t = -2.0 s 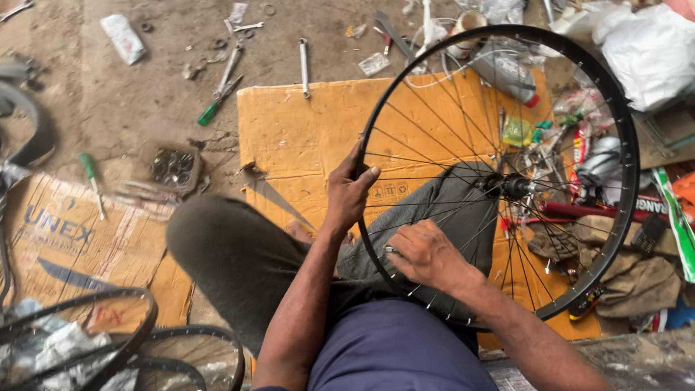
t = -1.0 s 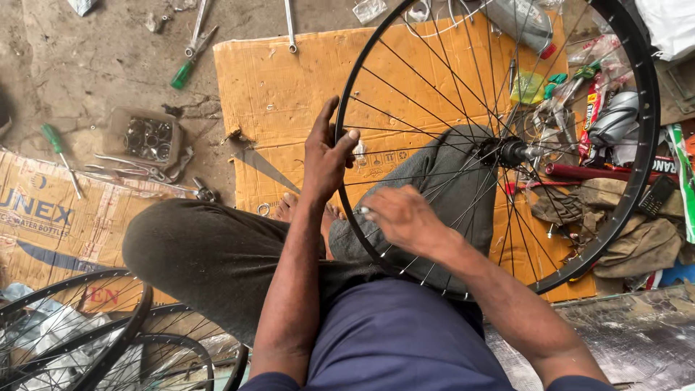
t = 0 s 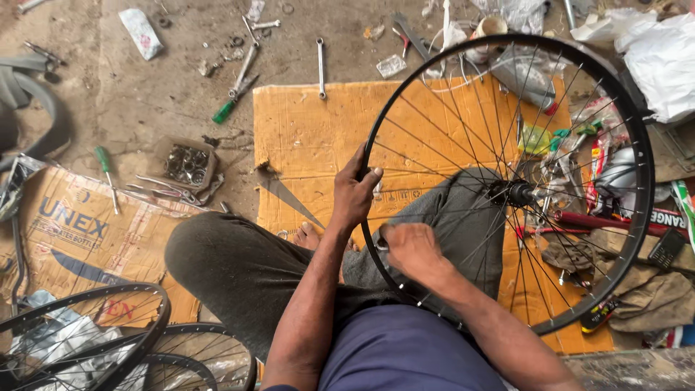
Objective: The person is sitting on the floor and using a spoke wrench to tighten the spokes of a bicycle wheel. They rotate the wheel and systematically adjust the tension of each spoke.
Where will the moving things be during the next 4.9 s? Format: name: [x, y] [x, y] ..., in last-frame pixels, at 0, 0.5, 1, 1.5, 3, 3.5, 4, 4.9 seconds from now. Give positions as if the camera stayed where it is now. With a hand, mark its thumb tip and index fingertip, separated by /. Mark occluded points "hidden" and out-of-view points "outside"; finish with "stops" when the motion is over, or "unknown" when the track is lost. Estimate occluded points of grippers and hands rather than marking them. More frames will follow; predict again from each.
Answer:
black spoked bicycle wheel: [510, 191] [511, 188] [510, 185] stops

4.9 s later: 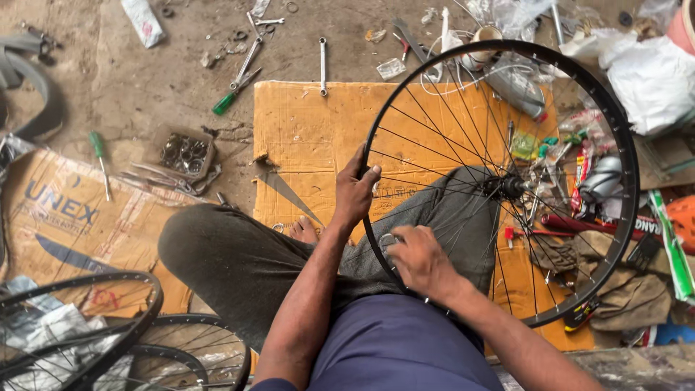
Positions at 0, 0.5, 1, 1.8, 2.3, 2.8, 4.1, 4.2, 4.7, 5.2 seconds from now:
right hand: [397, 259]/[392, 247] [397, 261]/[393, 249] [393, 259]/[390, 246] [400, 241]/[407, 234] [387, 245]/[395, 235] [387, 243]/[396, 236] [388, 240]/[395, 237] [389, 240]/[395, 237] [397, 243]/[393, 232] [392, 255]/[391, 245]

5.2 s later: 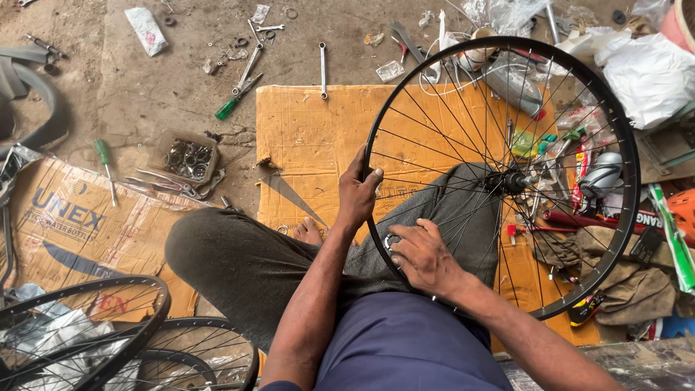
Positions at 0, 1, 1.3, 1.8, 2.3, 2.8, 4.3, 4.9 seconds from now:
small round metal spoke wrench: [391, 242] [390, 249] [397, 221] [380, 237] [389, 242] [385, 247] [386, 245] [393, 249]
left hand: [379, 172]/[365, 142] [377, 171]/[363, 144] [373, 170]/[362, 146] [372, 171]/[357, 143] [370, 171]/[358, 145] [373, 170]/[360, 144] [372, 174]/[358, 148] [365, 168]/[357, 150]
right hand: [396, 258]/[394, 248] [399, 245]/[399, 241] [405, 234]/[402, 223] [389, 245]/[387, 233] [395, 244]/[395, 233] [386, 248]/[383, 237] [394, 258]/[388, 235] [389, 258]/[377, 234]

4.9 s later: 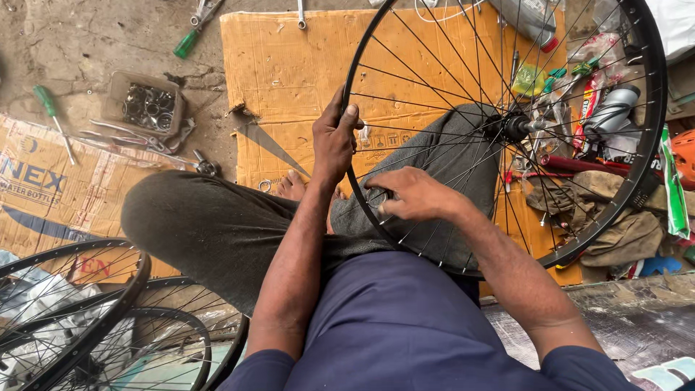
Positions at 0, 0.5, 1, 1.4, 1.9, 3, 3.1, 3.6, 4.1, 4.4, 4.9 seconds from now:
right hand: [381, 209]/[368, 183] [374, 201]/[369, 186] [376, 198]/[368, 184] [383, 195]/[376, 184] [391, 221]/[389, 210] [387, 201]/[380, 188] [382, 205]/[377, 188] [388, 213]/[383, 194] [388, 207]/[382, 196] [387, 205]/[375, 188] [383, 207]/[376, 190]

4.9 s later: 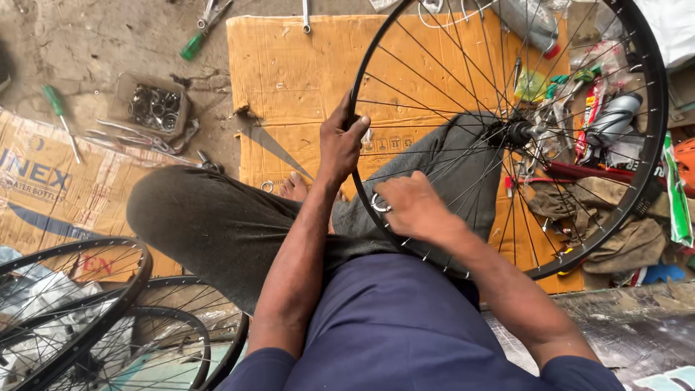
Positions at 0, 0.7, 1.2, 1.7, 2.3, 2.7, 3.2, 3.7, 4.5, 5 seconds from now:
small round metal spoke wrench: [380, 202] [389, 199] [387, 200] [393, 195] [396, 182] [386, 204] [388, 202] [383, 200] [385, 201] [381, 206]
right hand: [387, 212]/[381, 195] [388, 206]/[394, 196] [384, 203]/[391, 196] [401, 202]/[400, 193] [398, 199]/[399, 193] [390, 214]/[391, 207] [396, 216]/[387, 190] [388, 206]/[381, 193] [392, 209]/[387, 195] [390, 211]/[386, 198]

